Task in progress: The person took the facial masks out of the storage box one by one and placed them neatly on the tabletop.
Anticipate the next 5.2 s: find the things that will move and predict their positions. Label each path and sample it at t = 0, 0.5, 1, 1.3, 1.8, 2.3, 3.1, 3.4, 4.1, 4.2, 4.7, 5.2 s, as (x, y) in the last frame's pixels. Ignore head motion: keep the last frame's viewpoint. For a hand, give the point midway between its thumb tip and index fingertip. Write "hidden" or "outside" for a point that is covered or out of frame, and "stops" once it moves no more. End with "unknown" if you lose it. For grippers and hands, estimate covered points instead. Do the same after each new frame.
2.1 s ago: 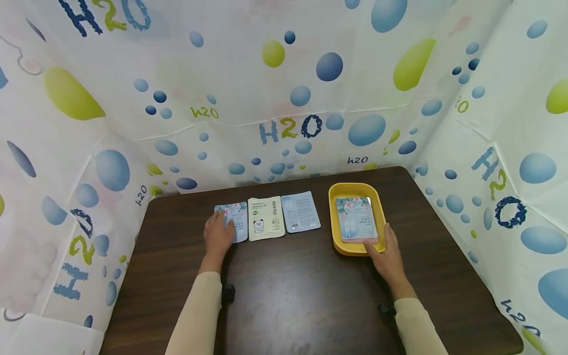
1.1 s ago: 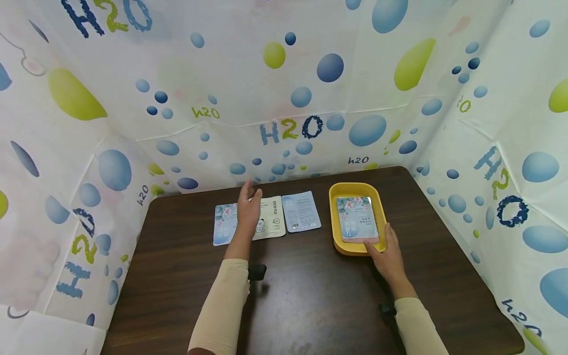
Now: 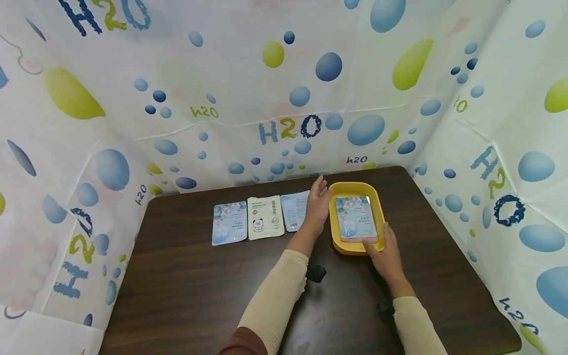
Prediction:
blue floral mask packet: (356, 217) (356, 217) (356, 217) (357, 217) (362, 221) (359, 213) (319, 198) (308, 204) (308, 240) (308, 244) (312, 258) (311, 259)
left hand: (319, 182) (340, 198) (345, 207) (349, 207) (354, 210) (347, 203) (303, 188) (290, 194) (290, 230) (290, 234) (295, 246) (293, 250)

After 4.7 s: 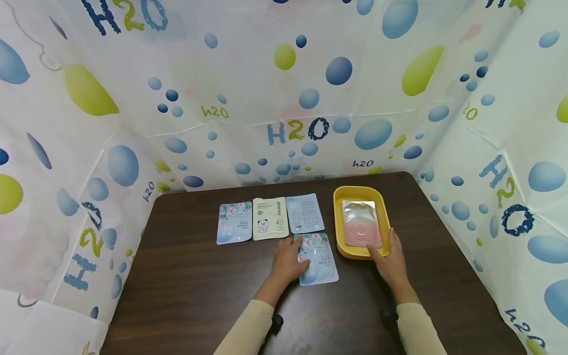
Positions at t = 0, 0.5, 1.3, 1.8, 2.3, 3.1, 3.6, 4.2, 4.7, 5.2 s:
left hand: (299, 248) (297, 251) (297, 238) (309, 211) (327, 197) (350, 210) (353, 213) stops

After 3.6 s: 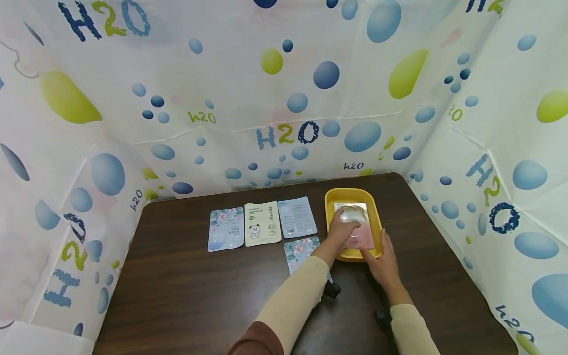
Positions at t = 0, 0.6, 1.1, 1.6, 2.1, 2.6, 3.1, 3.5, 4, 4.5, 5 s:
pink and silver mask packet: (354, 226) (357, 227) (358, 227) (356, 226) (349, 216) (342, 198) (320, 189) (299, 194) (273, 214) (263, 250) (265, 269)
left hand: (344, 215) (349, 217) (349, 218) (348, 217) (338, 209) (327, 192) (302, 183) (281, 188) (256, 208) (245, 242) (250, 264)

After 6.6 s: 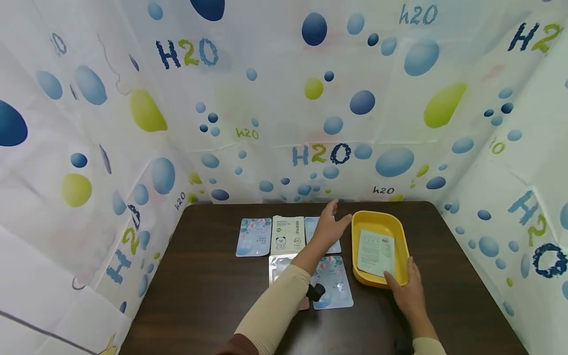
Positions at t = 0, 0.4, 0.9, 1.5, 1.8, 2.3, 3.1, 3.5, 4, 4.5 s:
pale green mask packet: (376, 253) (376, 253) (378, 255) (384, 260) (382, 257) (372, 245) (336, 222) (301, 223) (266, 243) (248, 278)
left hand: (336, 207) (368, 226) (372, 242) (378, 247) (379, 250) (367, 239) (326, 213) (288, 213) (254, 235) (237, 268)

